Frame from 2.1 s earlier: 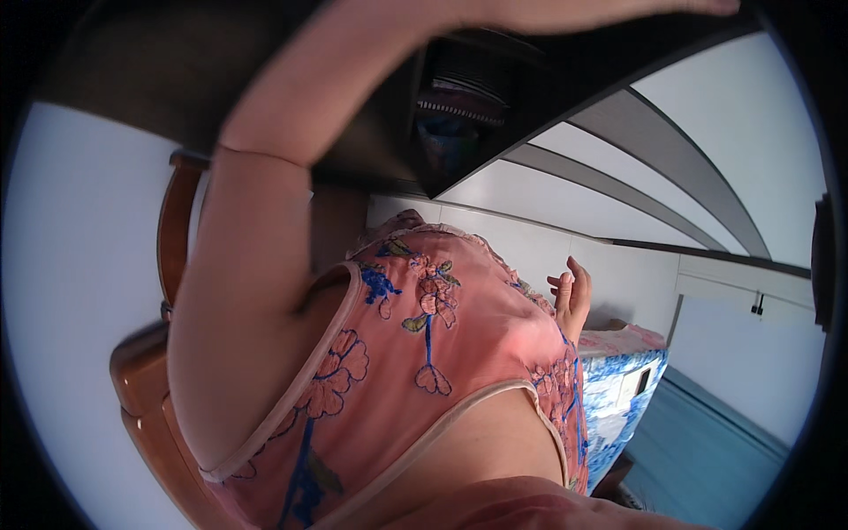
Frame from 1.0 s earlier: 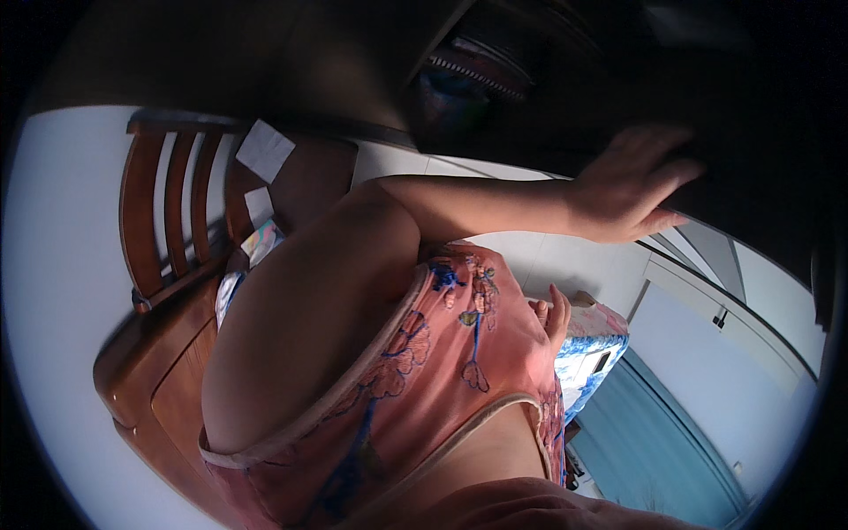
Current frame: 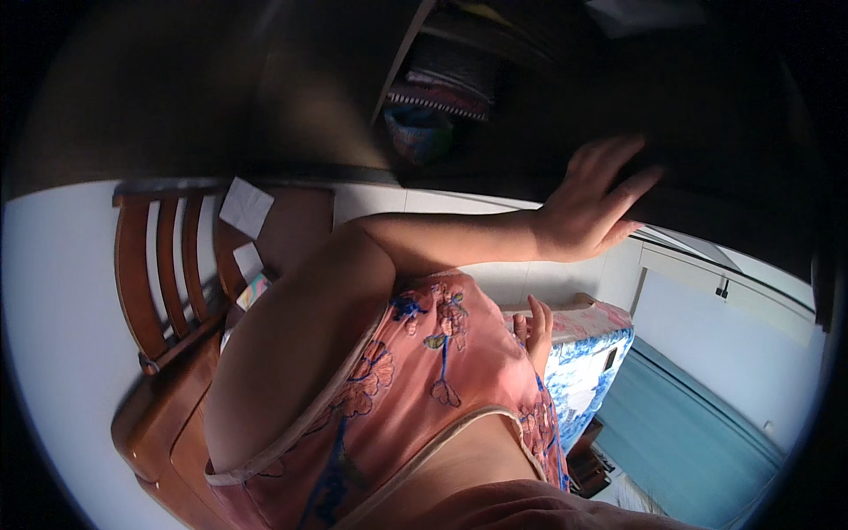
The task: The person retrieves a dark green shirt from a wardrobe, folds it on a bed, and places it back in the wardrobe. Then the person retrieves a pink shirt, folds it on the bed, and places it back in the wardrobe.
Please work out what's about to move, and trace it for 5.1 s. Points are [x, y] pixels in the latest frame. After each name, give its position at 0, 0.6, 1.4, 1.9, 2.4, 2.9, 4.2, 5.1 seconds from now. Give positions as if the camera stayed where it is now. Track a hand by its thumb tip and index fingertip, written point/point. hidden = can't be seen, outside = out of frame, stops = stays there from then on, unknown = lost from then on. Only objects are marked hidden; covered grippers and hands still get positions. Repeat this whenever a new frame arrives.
dark olive-green hooded shirt: hidden outside outside outside outside outside [491, 54] [499, 157]
white sliding wardrobe door with grey stripes: [682, 242] [688, 238] [678, 228] [658, 222] stops
left hand: [633, 230]/[658, 176] [646, 229]/[665, 180] [657, 229]/[680, 183] [497, 29]/outside outside outside [533, 119]/[524, 92] [570, 10]/[572, 15]
right hand: [519, 316]/[533, 296] [511, 310]/[527, 295] [507, 314]/[522, 302] [502, 330]/[518, 321] [509, 328]/[524, 320] [517, 328]/[531, 317] [567, 97]/[536, 83] [525, 196]/[532, 163]

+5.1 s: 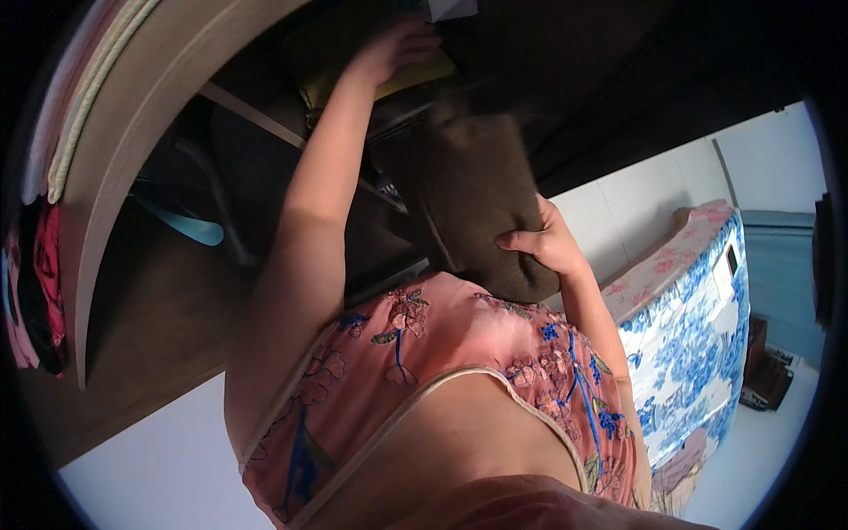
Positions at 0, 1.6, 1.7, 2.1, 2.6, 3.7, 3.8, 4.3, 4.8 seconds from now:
dark olive-green hooded shirt: [480, 201] [652, 288] [651, 287] [652, 274] [675, 274] [682, 212] [687, 217] [708, 211] [695, 269]
left hand: [419, 23]/[429, 21] [665, 258]/[681, 219] [670, 248]/[685, 218] [672, 219]/[683, 207] [645, 245]/[658, 234] [734, 87]/[743, 89] [743, 93]/[751, 94] unknown
right hand: [503, 242]/[492, 207] [608, 303]/[617, 261] [604, 300]/[613, 262] [744, 272]/[733, 238] [751, 267]/[748, 245] [770, 286]/[778, 278] [782, 284]/[788, 281] [804, 299]/[807, 295] [792, 354]/[793, 348]

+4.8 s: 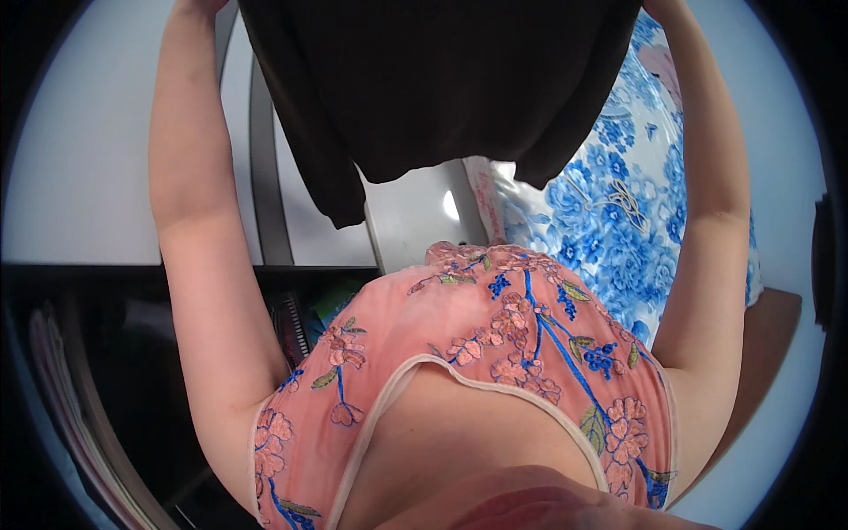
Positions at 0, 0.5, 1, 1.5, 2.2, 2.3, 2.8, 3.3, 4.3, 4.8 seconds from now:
dark olive-green hooded shirt: [437, 79] [474, 29] [527, 130] [514, 146] [496, 163] [500, 165] [503, 179] [492, 180] [500, 196] [501, 178]

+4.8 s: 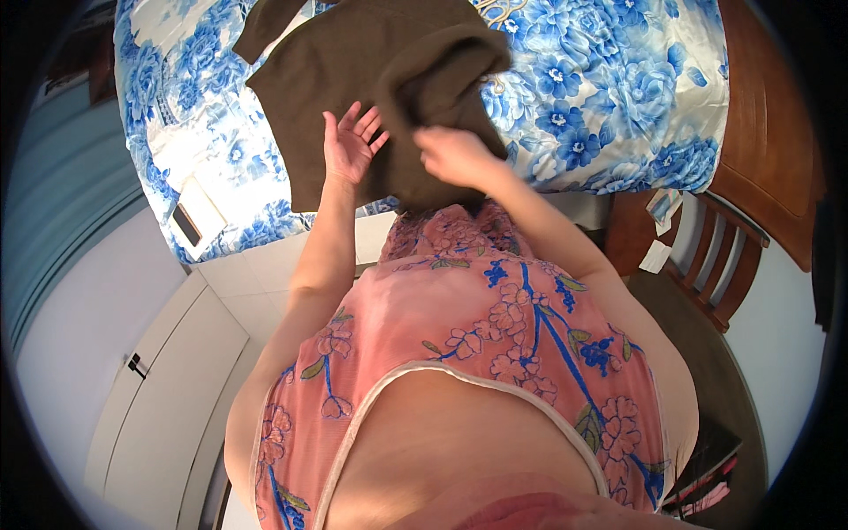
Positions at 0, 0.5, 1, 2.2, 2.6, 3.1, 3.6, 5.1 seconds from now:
dark olive-green hooded shirt: [384, 99] [371, 111] [375, 118] [379, 118] [385, 135] [399, 148] [403, 150] [377, 108]
left hand: [333, 114]/[361, 106] [349, 143]/[346, 135] [341, 133]/[320, 131] [360, 155]/[345, 148] [399, 201]/[401, 200] [438, 215]/[425, 206] [438, 239]/[436, 235] [411, 137]/[406, 134]
right hand: [434, 153]/[428, 139] [435, 149]/[417, 131] [422, 152]/[408, 138] [439, 141]/[432, 124] [473, 172]/[463, 137] [489, 159]/[490, 151] [493, 166]/[493, 156] [472, 141]/[473, 135]

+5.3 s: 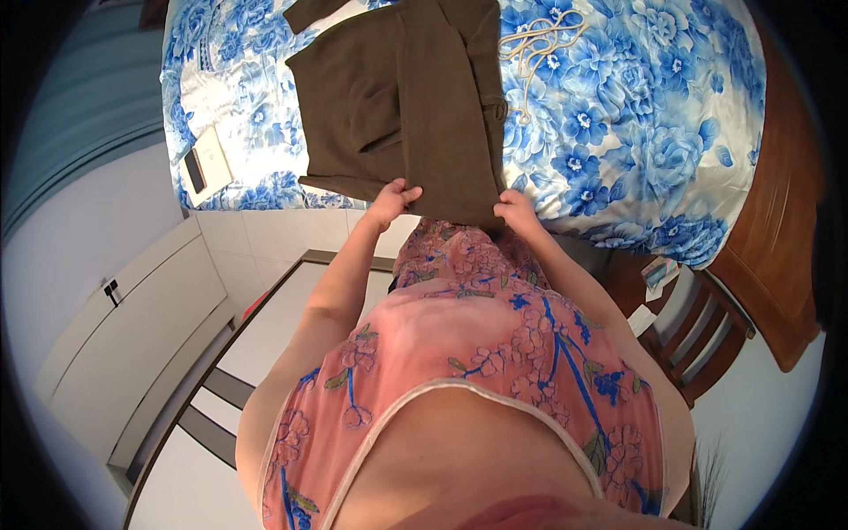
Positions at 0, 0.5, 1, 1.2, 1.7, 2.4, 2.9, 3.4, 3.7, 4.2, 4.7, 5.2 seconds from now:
dark olive-green hooded shirt: [404, 113] [399, 106] [404, 96] [413, 95] [410, 119] [415, 137] [404, 143] [404, 139] [406, 140] [411, 122] [340, 113] [344, 133]
left hand: [424, 185]/[423, 183] [423, 102]/[413, 91] outside outside [408, 100]/[431, 80] [422, 57]/[419, 40] [440, 152]/[433, 119] [452, 171]/[446, 142] [375, 98]/[360, 82] [374, 44]/[363, 26] [291, 145]/[325, 133] [313, 178]/[312, 171]
right hand: [494, 205]/[500, 205] [479, 180]/[490, 167] [459, 168]/[469, 147] [459, 169]/[470, 146] [462, 163]/[476, 152] [473, 158]/[484, 155] [485, 183]/[502, 177] [477, 185]/[490, 171] [480, 186]/[491, 175] [471, 185]/[491, 158] [320, 192]/[306, 149] [387, 116]/[403, 109]

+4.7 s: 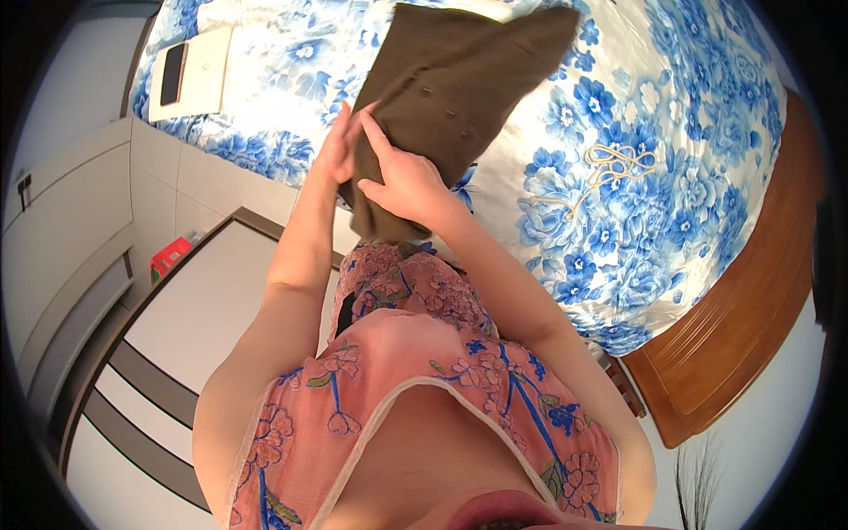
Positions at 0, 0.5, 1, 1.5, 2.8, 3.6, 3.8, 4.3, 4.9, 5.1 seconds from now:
dark olive-green hooded shirt: [437, 106] [408, 120] [406, 126] [426, 144] [476, 169] [503, 182] [494, 182] [503, 179] [495, 189] [489, 193]
left hand: [347, 101]/[386, 106] [342, 151]/[338, 137] [355, 155]/[353, 136] [378, 171]/[367, 140] [436, 162]/[431, 152] [473, 217]/[502, 181] [444, 174]/[454, 141] [478, 28]/[463, 6] [371, 193]/[365, 184] [338, 183]/[339, 183]
right hand: [373, 189]/[376, 124] [469, 133]/[481, 132] [456, 116]/[457, 104] [476, 139]/[483, 131] [528, 165]/[540, 142] [583, 173]/[601, 162] [503, 228]/[520, 194] [531, 207]/[538, 193] [552, 270]/[570, 265] [533, 303]/[541, 299]

